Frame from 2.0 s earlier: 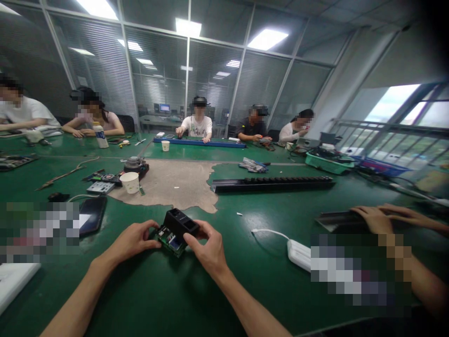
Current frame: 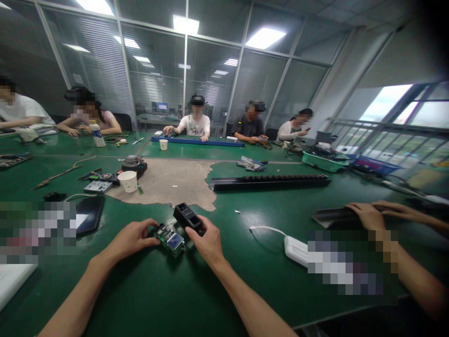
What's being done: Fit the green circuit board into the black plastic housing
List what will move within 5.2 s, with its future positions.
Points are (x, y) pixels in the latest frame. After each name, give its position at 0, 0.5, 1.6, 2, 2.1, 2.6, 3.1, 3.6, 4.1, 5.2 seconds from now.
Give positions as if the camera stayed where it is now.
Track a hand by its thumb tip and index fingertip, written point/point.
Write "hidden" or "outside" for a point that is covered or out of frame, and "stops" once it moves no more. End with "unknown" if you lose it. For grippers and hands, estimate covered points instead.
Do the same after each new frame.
black plastic housing: (189, 218) (186, 223) (174, 228) (169, 237) (171, 239) (172, 236) (180, 217) (185, 222) (185, 221) (174, 236)
right hand: (189, 229)/(193, 217) (189, 234)/(199, 214) (178, 241)/(182, 226) (173, 252)/(179, 229) (173, 255)/(180, 230) (177, 250)/(181, 229) (186, 233)/(191, 216) (190, 230)/(196, 215) (191, 229)/(195, 217) (179, 250)/(182, 229)

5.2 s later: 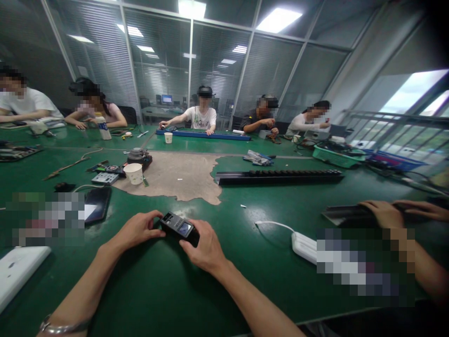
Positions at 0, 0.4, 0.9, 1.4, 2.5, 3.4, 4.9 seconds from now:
black plastic housing: (180, 228) (180, 228) (193, 208) (192, 213) (181, 217) (182, 226) (190, 207)
right hand: (184, 242)/(187, 222) (185, 240)/(189, 224) (198, 218)/(203, 206) (197, 224)/(207, 206) (188, 226)/(192, 212) (184, 239)/(188, 223) (197, 218)/(202, 207)

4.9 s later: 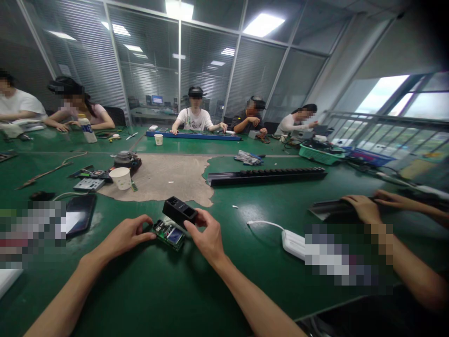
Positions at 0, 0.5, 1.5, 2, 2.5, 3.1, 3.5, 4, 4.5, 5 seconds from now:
black plastic housing: (180, 212) (168, 226) (169, 226) (183, 213) (185, 216) (170, 224) (170, 232) (171, 232) (184, 209) (185, 214)
right hand: (188, 223)/(192, 211) (176, 240)/(181, 223) (176, 240)/(180, 225) (189, 222)/(193, 211) (190, 225)/(196, 210) (177, 235)/(181, 223) (176, 245)/(179, 226) (176, 246)/(180, 231) (190, 221)/(193, 210) (191, 224)/(199, 205)

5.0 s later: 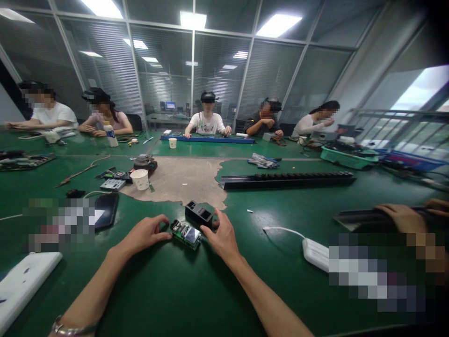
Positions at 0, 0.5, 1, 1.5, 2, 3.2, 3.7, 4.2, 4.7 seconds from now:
black plastic housing: (200, 215) (197, 214) (187, 224) (187, 234) (184, 229) (197, 215) (190, 220) (187, 231) (188, 234)
right hand: (205, 225)/(214, 208) (204, 225)/(206, 214) (196, 238)/(199, 221) (191, 250)/(196, 226) (192, 241)/(195, 228) (203, 225)/(209, 209) (198, 232)/(202, 218) (194, 244)/(197, 228) (193, 249)/(198, 230)

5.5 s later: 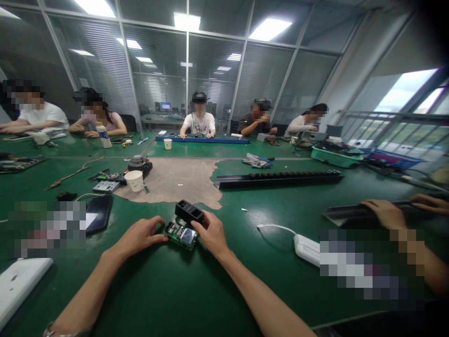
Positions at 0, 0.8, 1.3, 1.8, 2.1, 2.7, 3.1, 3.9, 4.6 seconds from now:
black plastic housing: (189, 213) (191, 217) (184, 224) (183, 232) (183, 234) (196, 209) (193, 213) (193, 212) (183, 229)
right hand: (195, 222)/(197, 213) (197, 225)/(200, 213) (194, 236)/(197, 223) (190, 246)/(193, 226) (188, 250)/(192, 231) (201, 220)/(204, 210) (199, 223)/(204, 210) (200, 221)/(203, 214) (192, 245)/(195, 231)

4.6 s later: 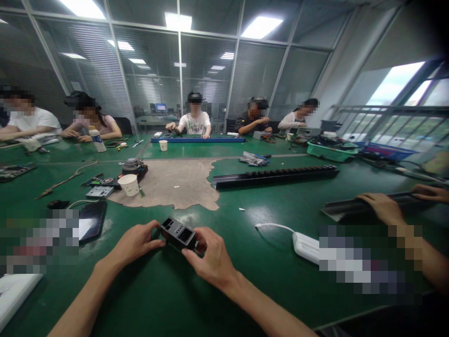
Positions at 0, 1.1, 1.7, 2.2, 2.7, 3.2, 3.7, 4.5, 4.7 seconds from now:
black plastic housing: (178, 234) (191, 213) (193, 217) (194, 214) (180, 231) (179, 239) (177, 231) (192, 217) (192, 217)
right hand: (187, 251)/(191, 235) (199, 223)/(200, 212) (200, 228)/(208, 208) (200, 223)/(202, 215) (187, 244)/(190, 229) (184, 256)/(191, 229) (186, 244)/(187, 229) (198, 227)/(204, 208) (199, 226)/(204, 209)

